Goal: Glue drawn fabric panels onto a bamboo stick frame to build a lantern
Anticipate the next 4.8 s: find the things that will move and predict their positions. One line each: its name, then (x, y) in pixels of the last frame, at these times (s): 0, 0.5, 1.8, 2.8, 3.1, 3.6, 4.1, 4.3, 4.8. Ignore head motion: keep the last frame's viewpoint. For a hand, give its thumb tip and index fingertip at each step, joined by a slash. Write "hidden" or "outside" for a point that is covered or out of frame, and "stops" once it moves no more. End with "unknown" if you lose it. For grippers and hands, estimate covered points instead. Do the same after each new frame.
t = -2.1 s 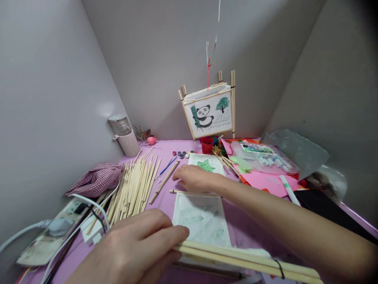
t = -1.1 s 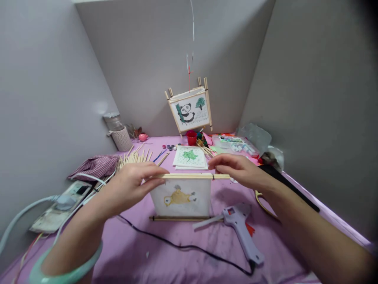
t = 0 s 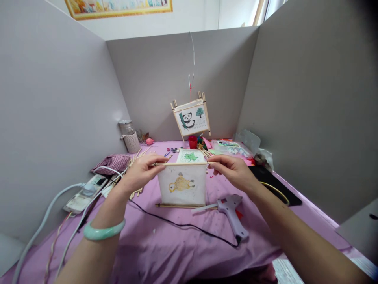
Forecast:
left hand: (165, 166)/(168, 162) (161, 170)/(161, 162) (158, 165)/(160, 162) (158, 165)/(160, 162) (158, 165)/(160, 161) (158, 166)/(160, 162) (157, 167)/(160, 162) stops
right hand: (210, 163)/(206, 163) (208, 164)/(204, 161) (211, 163)/(205, 161) (207, 158)/(202, 159) (207, 159)/(202, 160) (207, 161)/(201, 162) stops

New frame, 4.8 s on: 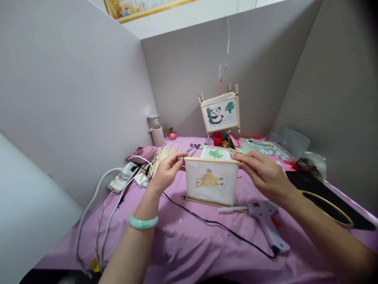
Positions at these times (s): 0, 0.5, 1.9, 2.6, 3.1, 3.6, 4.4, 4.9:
tied pair of bamboo sticks: (210, 160) (212, 161) (215, 161) (214, 159) (215, 156) (215, 154) stops
lilac hot glue gun: (265, 218) (265, 218) (293, 210) (262, 196) (224, 176) (209, 169) stops
right hand: (242, 165)/(231, 159) (242, 164)/(231, 160) (296, 229)/(283, 210) (257, 197)/(239, 194) (216, 174)/(205, 185) (202, 167)/(196, 182) stops

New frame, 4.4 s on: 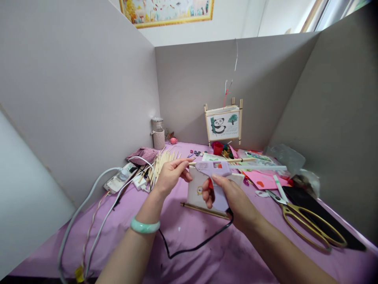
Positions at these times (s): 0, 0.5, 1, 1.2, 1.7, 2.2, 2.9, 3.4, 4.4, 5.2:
lilac hot glue gun: (216, 177) (214, 177) (216, 176) (219, 176) (226, 179) (234, 181) (250, 185) (257, 188) (273, 192) (282, 194)
right hand: (210, 174)/(204, 189) (207, 175)/(202, 189) (209, 175)/(204, 190) (212, 175)/(207, 191) (218, 176)/(214, 193) (225, 178)/(222, 196) (240, 182)/(236, 200) (247, 183)/(243, 203) (263, 188)/(259, 208) (273, 190)/(270, 212)

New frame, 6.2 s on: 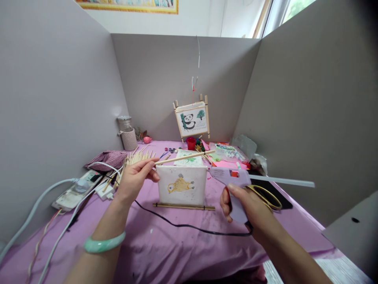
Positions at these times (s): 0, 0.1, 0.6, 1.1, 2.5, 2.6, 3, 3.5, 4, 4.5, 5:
lilac hot glue gun: (234, 185) (231, 191) (230, 207) stops
left hand: (155, 163)/(159, 160) (155, 163)/(159, 160) (156, 163)/(160, 161) (153, 162)/(157, 158) (156, 164)/(157, 161) (156, 164)/(157, 161) (156, 164)/(157, 162) (155, 164)/(157, 162) (160, 169)/(158, 162) stops
right hand: (226, 184)/(226, 205) (220, 196)/(225, 213) (226, 171)/(224, 166) (214, 157)/(212, 157) (216, 165)/(216, 165) (216, 164)/(216, 165) (216, 165)/(216, 165) (215, 165)/(215, 164) (213, 166)/(209, 163) stops

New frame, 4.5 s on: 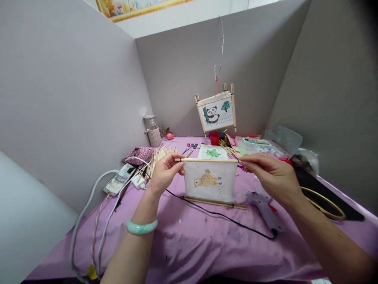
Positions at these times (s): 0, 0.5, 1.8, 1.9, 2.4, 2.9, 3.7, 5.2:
left hand: (187, 163)/(184, 158) (187, 163)/(185, 159) (195, 161)/(198, 157) (197, 161)/(201, 156) (198, 161)/(202, 159) (198, 162)/(202, 160) (205, 164)/(208, 159) (206, 162)/(211, 161)
right hand: (244, 163)/(239, 159) (245, 163)/(240, 160) (231, 162)/(228, 160) (231, 162)/(228, 159) (228, 161)/(228, 160) (228, 163)/(227, 159) (224, 162)/(223, 160) (225, 161)/(220, 160)

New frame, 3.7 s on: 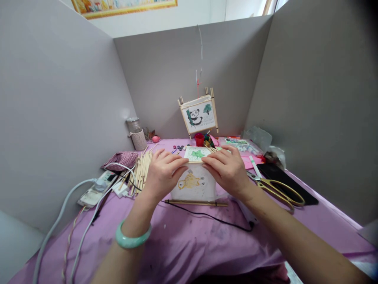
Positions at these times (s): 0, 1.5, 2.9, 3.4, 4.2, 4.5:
tied pair of bamboo sticks: (194, 163) (194, 162) (188, 162) (187, 162) (189, 161) (191, 150)
lantern frame with yellow bird panel: (193, 182) (193, 182) (192, 183) (191, 183) (192, 183) (189, 173)
left hand: (187, 166)/(189, 161) (187, 164)/(192, 163) (163, 196)/(167, 198) (158, 201)/(158, 206) (164, 200)/(167, 201) (159, 187)/(158, 188)
right hand: (204, 163)/(203, 161) (205, 162)/(201, 162) (203, 164)/(201, 162) (203, 163)/(201, 162) (203, 161)/(201, 161) (209, 157)/(205, 154)

